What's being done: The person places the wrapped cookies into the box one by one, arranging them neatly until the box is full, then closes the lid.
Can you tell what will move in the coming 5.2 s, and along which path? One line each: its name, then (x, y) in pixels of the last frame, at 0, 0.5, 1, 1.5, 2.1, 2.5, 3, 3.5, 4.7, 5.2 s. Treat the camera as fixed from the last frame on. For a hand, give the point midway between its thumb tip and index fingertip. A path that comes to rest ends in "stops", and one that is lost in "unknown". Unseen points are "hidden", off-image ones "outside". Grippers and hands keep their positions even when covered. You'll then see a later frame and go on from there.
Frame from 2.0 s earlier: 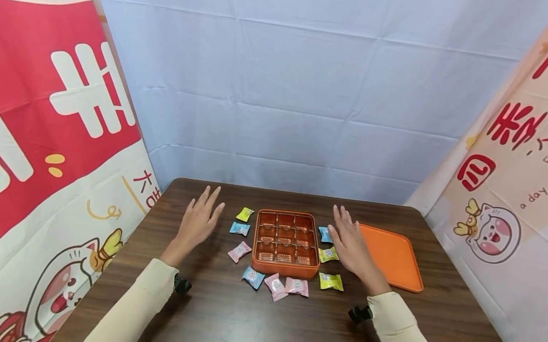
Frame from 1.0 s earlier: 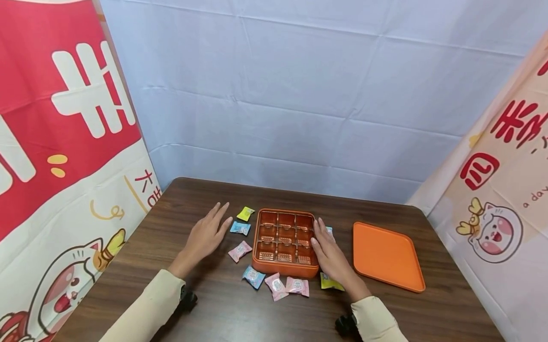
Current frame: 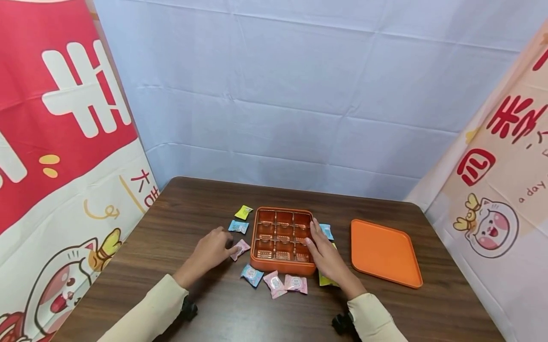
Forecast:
pink wrapped cookie: (240, 249) (241, 248) (242, 248) (240, 246) (239, 243) (236, 237) (238, 232) (240, 229) (248, 216) (252, 213)
left hand: (242, 246) (245, 249) (246, 249) (244, 247) (244, 241) (243, 235) (241, 230) (241, 228) (249, 213) (252, 213)

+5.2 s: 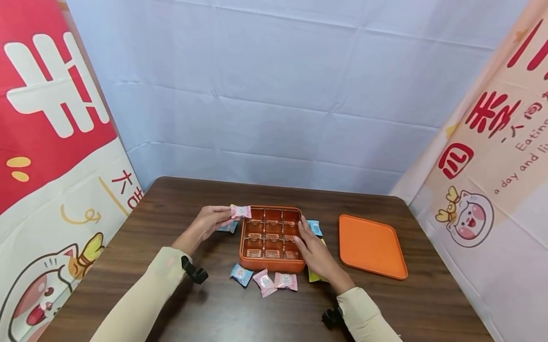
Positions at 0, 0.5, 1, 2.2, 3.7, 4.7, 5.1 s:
pink wrapped cookie: (241, 212) (246, 211) (250, 212) (254, 212) (252, 218) stops
left hand: (241, 211) (244, 210) (249, 209) (254, 209) (249, 207) (235, 214) (234, 217)

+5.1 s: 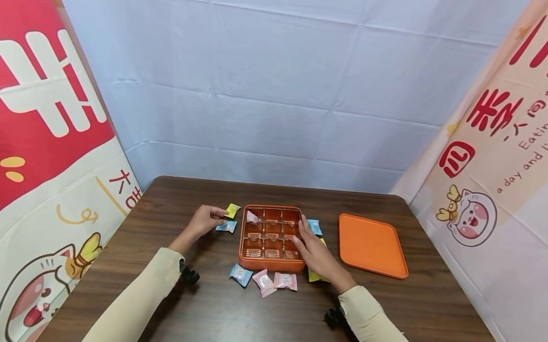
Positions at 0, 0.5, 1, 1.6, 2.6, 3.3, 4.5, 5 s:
blue wrapped cookie: (226, 226) (227, 226) (228, 227) (227, 227) (223, 222) (224, 221) (229, 217) (233, 216)

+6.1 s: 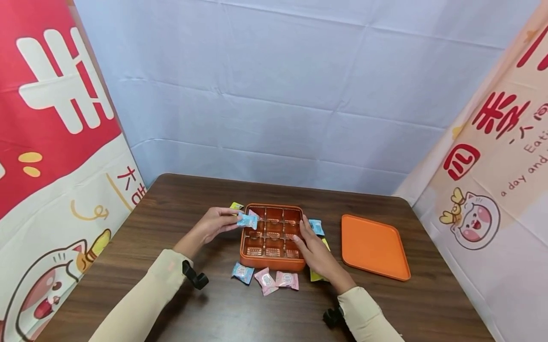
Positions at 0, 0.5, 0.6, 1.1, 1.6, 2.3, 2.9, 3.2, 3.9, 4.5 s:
blue wrapped cookie: (247, 220) (251, 222) (252, 222) (255, 224) (256, 228) stops
left hand: (247, 215) (253, 216) (254, 216) (258, 217) (257, 218) (256, 217) (256, 217) (251, 213) (239, 207) (238, 204)

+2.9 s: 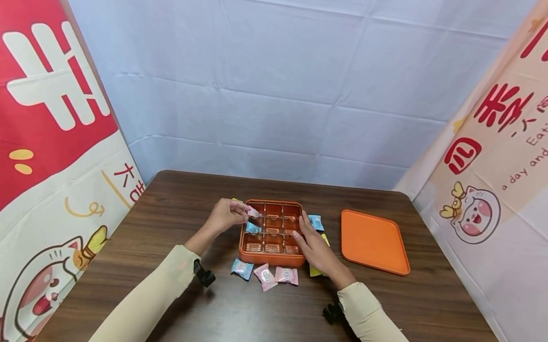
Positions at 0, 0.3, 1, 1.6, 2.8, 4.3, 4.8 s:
left hand: (255, 214) (250, 210) (238, 204) (237, 201) (240, 205) (236, 200) (233, 199)

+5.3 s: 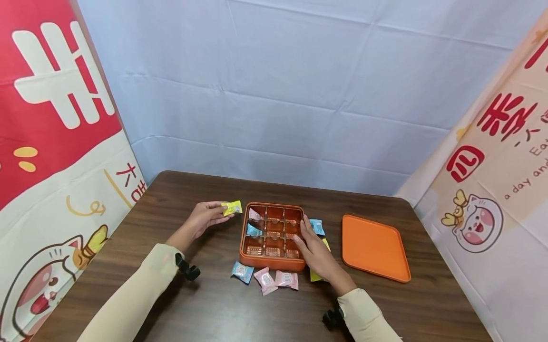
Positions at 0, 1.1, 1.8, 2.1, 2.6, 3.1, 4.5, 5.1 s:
yellow wrapped cookie: (232, 208) (235, 213) (243, 223) (246, 226) (251, 231) (253, 235) (253, 243) (254, 243)
left hand: (233, 206) (236, 212) (244, 220) (247, 224) (252, 228) (254, 231) (255, 240) (257, 239)

